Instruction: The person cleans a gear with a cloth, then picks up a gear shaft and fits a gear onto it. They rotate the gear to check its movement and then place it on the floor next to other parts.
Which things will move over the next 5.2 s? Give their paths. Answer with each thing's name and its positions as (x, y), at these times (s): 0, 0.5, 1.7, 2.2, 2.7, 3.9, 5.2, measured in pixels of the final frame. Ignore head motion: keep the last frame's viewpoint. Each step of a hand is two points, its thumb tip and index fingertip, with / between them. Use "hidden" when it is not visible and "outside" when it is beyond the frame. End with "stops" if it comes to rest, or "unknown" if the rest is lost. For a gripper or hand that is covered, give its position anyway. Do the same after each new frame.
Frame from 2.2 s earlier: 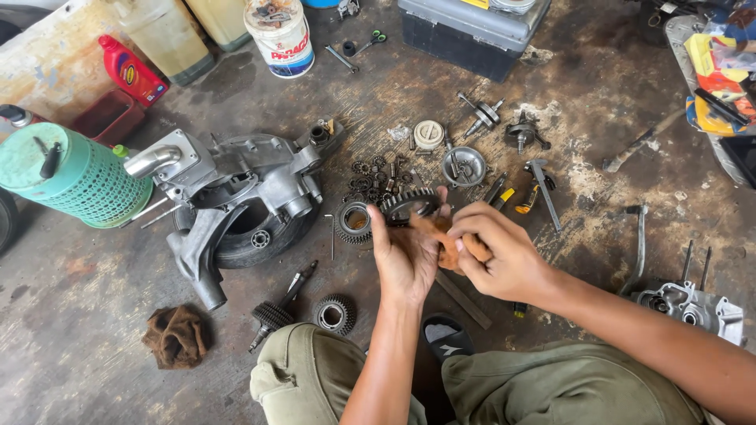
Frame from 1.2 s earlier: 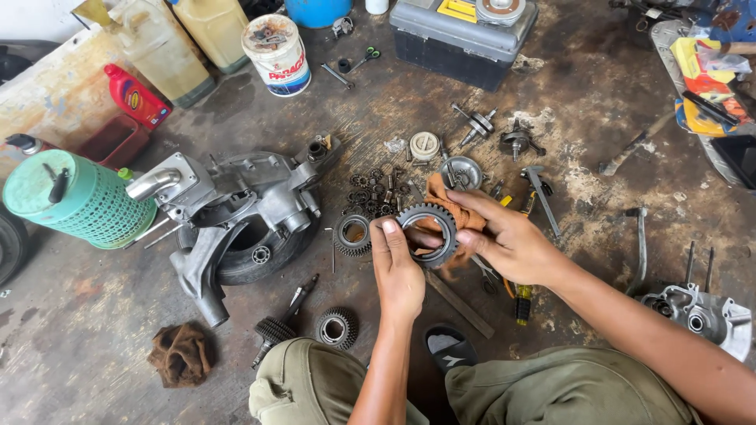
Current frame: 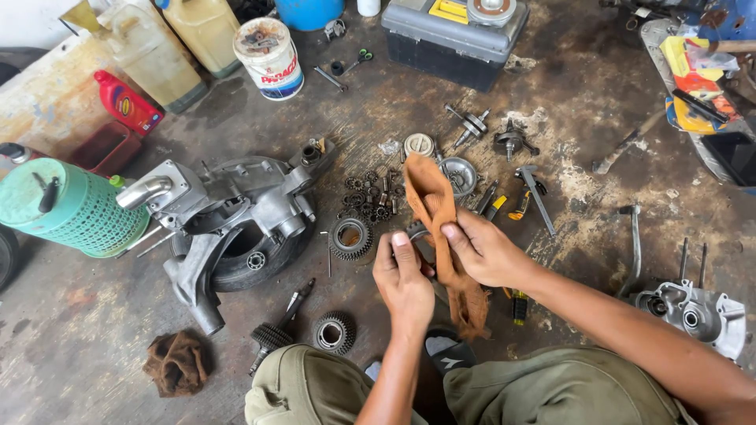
steel ring gear: (418, 240) (434, 281) (433, 285) (407, 255) (404, 244) (417, 253) (453, 203)
orange cloth: (445, 236) (441, 247) (435, 252) (443, 243) (456, 223) (445, 270) (452, 254)
left hand: (394, 236)/(420, 248) (418, 243)/(428, 261) (407, 243)/(427, 249) (366, 244)/(389, 256) (361, 240)/(389, 237) (396, 229)/(415, 246) (429, 246)/(435, 255)
right hand: (451, 230)/(442, 238) (440, 238)/(461, 256) (436, 238)/(454, 259) (466, 229)/(457, 228) (465, 222)/(468, 201) (443, 238)/(435, 240) (471, 190)/(461, 191)

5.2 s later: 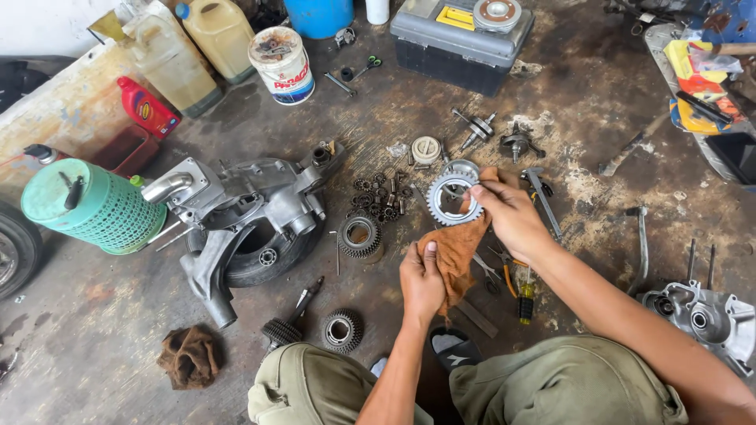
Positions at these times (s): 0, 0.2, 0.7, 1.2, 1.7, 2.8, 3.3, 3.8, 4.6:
steel ring gear: (455, 199) (466, 195) (436, 233) (383, 227) (371, 225) (369, 218) stops
orange cloth: (455, 250) (438, 265) (422, 274) (360, 283) (346, 274) (353, 257) (426, 236) (444, 259) (489, 262)
left hand: (431, 242)/(437, 252) (404, 236)/(438, 273) (394, 245)/(409, 255) (321, 270)/(338, 271) (305, 252)/(322, 258) (318, 239)/(325, 247) (361, 200)/(393, 200) (407, 219)/(446, 241) (459, 276)/(449, 273)
right hand: (472, 186)/(463, 188) (491, 178)/(481, 180) (440, 217)/(439, 225) (381, 249)/(379, 210) (369, 243)/(367, 209) (392, 213)/(377, 190) (426, 218)/(412, 204) (432, 233)/(424, 224) (487, 259)/(484, 244)

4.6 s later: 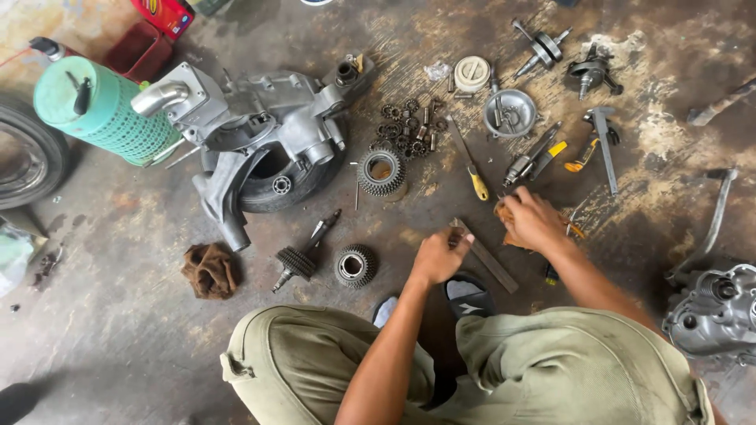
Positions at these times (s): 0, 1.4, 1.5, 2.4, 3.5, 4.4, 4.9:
gear shaft with gear cluster: (297, 262) (297, 262) (297, 262) (288, 258) (294, 259) (292, 253) (262, 198)
small steel gear: (352, 266) (352, 266) (352, 266) (340, 261) (324, 296) (320, 310) (320, 310)
large steel gear: (365, 263) (365, 263) (365, 263) (338, 266) (321, 299) stops
left hand: (471, 242)/(462, 235) (274, 294)/(261, 269) (281, 299)/(265, 272) (290, 288)/(268, 276) (288, 288)/(279, 277) (280, 272)/(276, 271) (230, 205)/(237, 188)
right hand: (509, 223)/(509, 205) (311, 231)/(309, 219) (319, 241)/(321, 231) (344, 285)/(334, 245) (336, 317)/(318, 279) (313, 245)/(303, 241) (282, 225)/(285, 224)

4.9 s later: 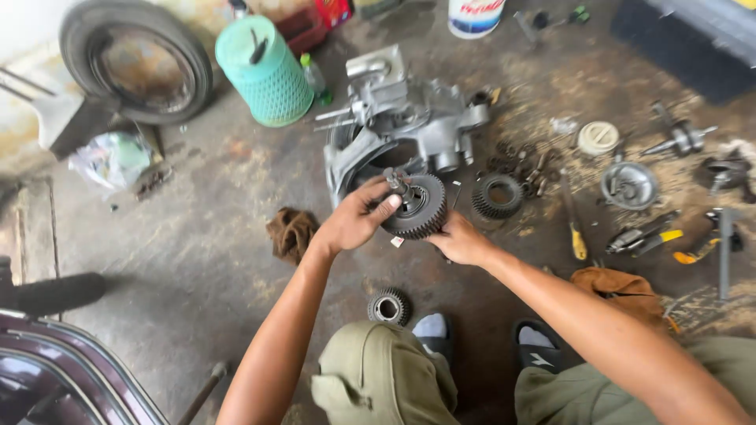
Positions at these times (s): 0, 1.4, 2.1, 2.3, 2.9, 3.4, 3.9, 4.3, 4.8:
gear shaft with gear cluster: (415, 207) (567, 289) (509, 287) (503, 285) (493, 288) (480, 289) (407, 293) (332, 247) (329, 269)
left hand: (399, 205)/(404, 191) (520, 283)/(530, 232) (509, 335)/(493, 260) (514, 348)/(499, 272) (512, 335)/(483, 278) (509, 351)/(482, 280) (449, 327)/(392, 258) (365, 262)/(323, 229) (347, 277)/(323, 264)
right hand: (417, 236)/(418, 236) (548, 316)/(536, 352) (502, 326)/(488, 319) (500, 321)/(485, 311) (494, 321)/(482, 320) (485, 317)/(467, 293) (470, 329)/(460, 250) (399, 277)/(400, 231) (389, 344)/(374, 293)

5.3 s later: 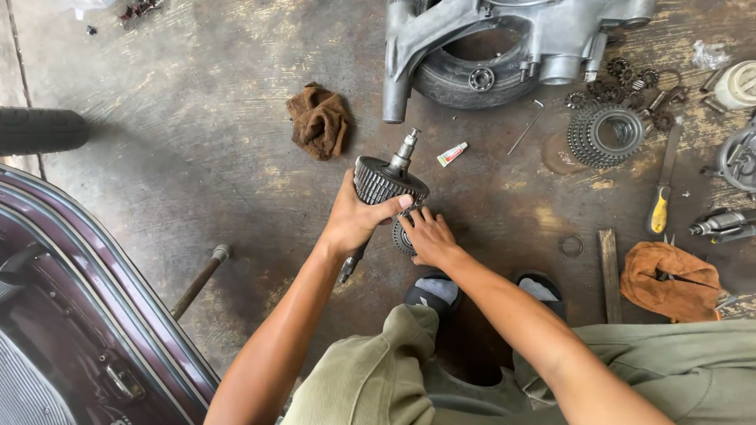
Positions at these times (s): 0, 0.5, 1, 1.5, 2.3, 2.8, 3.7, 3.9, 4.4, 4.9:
gear shaft with gear cluster: (389, 185) (389, 188) (390, 184) (391, 188) (528, 195) (638, 273) (605, 291) (611, 292) stops
small steel gear: (409, 234) (416, 226) (451, 198) (469, 218) (469, 218) (469, 218) (469, 218) (469, 218) (469, 218) hidden
large steel gear: (399, 237) (399, 237) (399, 237) (411, 233) (696, 210) (698, 293) (655, 309) (664, 313) (664, 318) (658, 313)
left hand: (409, 199)/(375, 177) (408, 202)/(378, 181) (409, 199)/(379, 179) (416, 211)/(381, 180) (536, 277)/(518, 122) (641, 364)/(658, 198) (574, 349)/(628, 215) (577, 350)/(635, 214) (574, 349)/(647, 220) (573, 349)/(645, 221)
right hand: (418, 260)/(403, 217) (425, 252)/(419, 222) (459, 221)/(450, 175) (429, 257)/(415, 226) (637, 295)/outside (661, 367)/outside (614, 378)/(680, 247) (621, 381)/(693, 251) (618, 381)/(701, 264) (616, 376)/(692, 261)

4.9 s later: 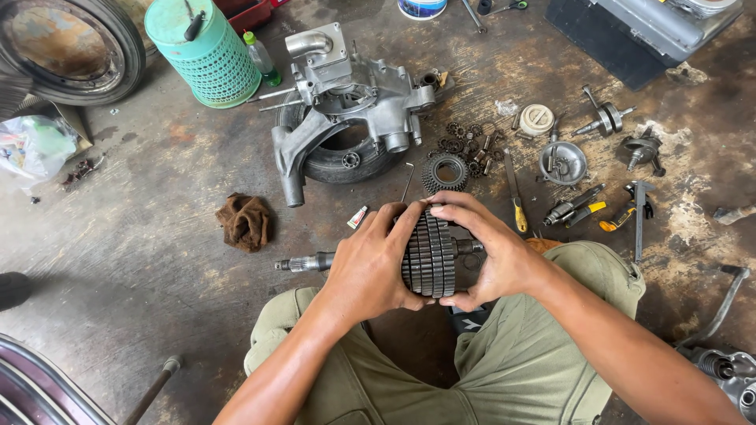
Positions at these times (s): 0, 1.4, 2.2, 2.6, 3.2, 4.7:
gear shaft with gear cluster: (417, 251) (411, 253) (407, 247) (409, 241) (407, 239) (416, 213)
large steel gear: (443, 251) (432, 255) (439, 251) (451, 249) (439, 245) (498, 219)
left hand: (419, 303)/(418, 200) (421, 305)/(408, 208) (429, 300)/(408, 213) (433, 290)/(412, 214) (426, 274)/(403, 213) (457, 238)/(413, 185)
right hand: (443, 307)/(436, 211) (444, 305)/(426, 207) (445, 291)/(419, 208) (438, 280)/(416, 208) (429, 262)/(409, 213) (440, 207)/(420, 173)

